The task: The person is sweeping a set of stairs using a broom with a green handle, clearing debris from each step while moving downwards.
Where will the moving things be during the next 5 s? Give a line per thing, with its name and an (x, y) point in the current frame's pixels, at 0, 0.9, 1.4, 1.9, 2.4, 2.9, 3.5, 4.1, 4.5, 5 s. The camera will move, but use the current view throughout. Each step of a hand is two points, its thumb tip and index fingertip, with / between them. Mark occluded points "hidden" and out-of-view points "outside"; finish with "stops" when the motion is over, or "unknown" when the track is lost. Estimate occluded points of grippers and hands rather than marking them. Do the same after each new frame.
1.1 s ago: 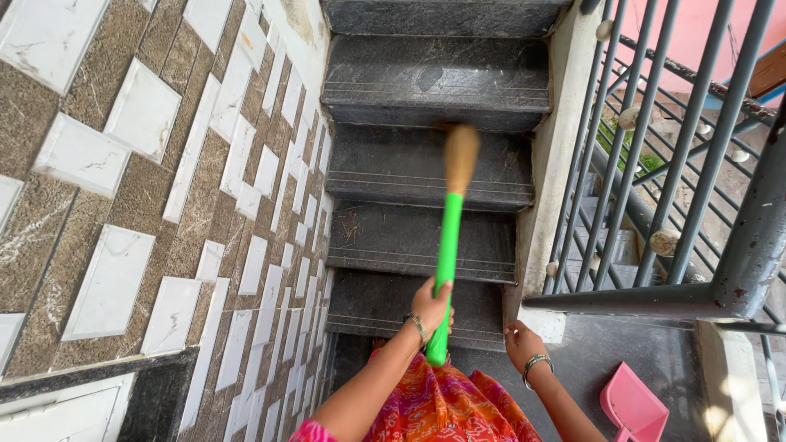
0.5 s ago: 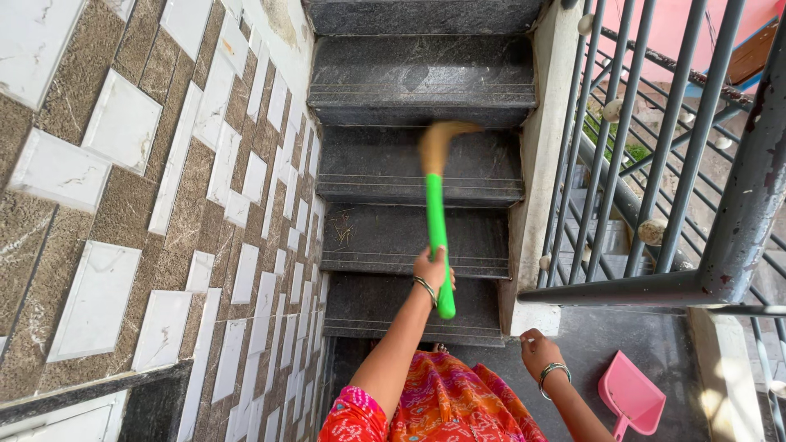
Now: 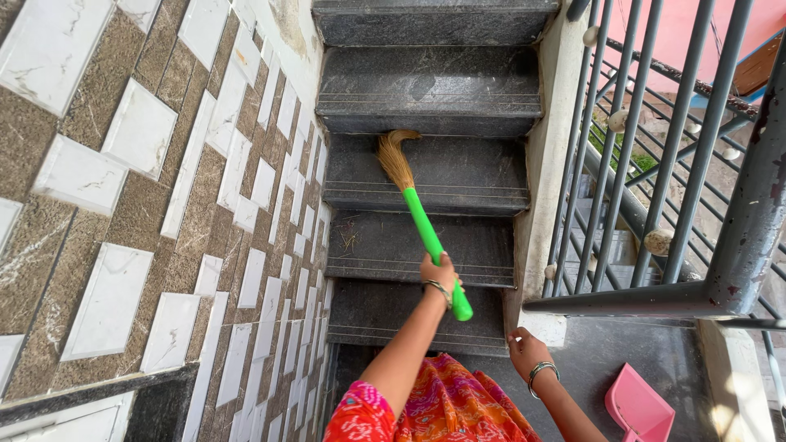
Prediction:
grass broom with green handle: (421, 221) (505, 213) (486, 242) (500, 285) (499, 285) (528, 246) (474, 265) (463, 229) (425, 222) (427, 191)
left hand: (447, 253)/(445, 254) (492, 256)/(487, 246) (469, 291)/(468, 275) (445, 288)/(448, 284) (412, 263)/(405, 253) (515, 345)/(529, 336) (481, 379)/(494, 360) (407, 373)/(409, 344) (344, 370)/(344, 339) (270, 281)/(254, 267)
right hand: (512, 339)/(513, 337) (529, 358)/(530, 358) (492, 272)/(482, 276) (504, 303)/(507, 319) (494, 302)/(508, 319) (511, 283)/(518, 290) (480, 298)/(496, 299) (461, 262)/(481, 256) (443, 253)/(456, 241) (463, 228)/(471, 214)

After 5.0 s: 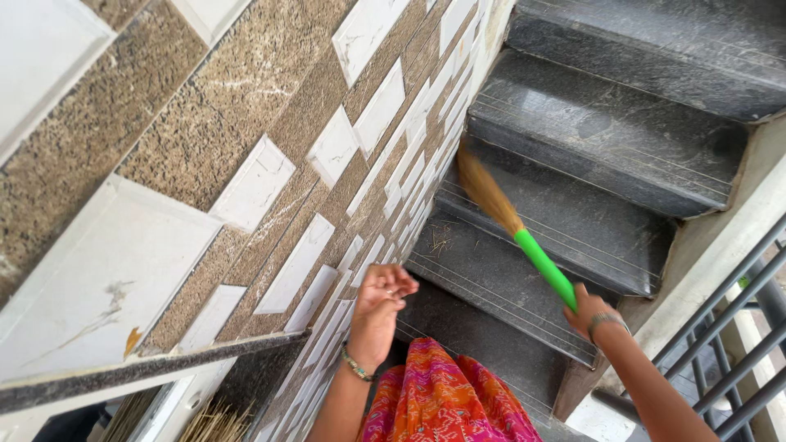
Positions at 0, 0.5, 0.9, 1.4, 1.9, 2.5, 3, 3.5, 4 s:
grass broom with green handle: (538, 257) (533, 251) (498, 290) (537, 318) (498, 295) (560, 311) (496, 296) (538, 328) (495, 283)
left hand: (404, 305)/(396, 286) (404, 270)/(396, 268) (405, 255)/(398, 250) (405, 257)/(399, 247) (403, 259)/(402, 244) (404, 257)/(404, 245) (408, 255)/(406, 233) (421, 259)/(420, 237) (409, 253)/(409, 224)
right hand: (565, 310)/(577, 299) (542, 292)/(557, 282) (518, 345)/(528, 345) (552, 371)/(560, 346) (508, 310)/(499, 325) (571, 332)/(568, 353) (501, 309)/(506, 329) (547, 368)/(552, 387) (497, 313)/(512, 318)

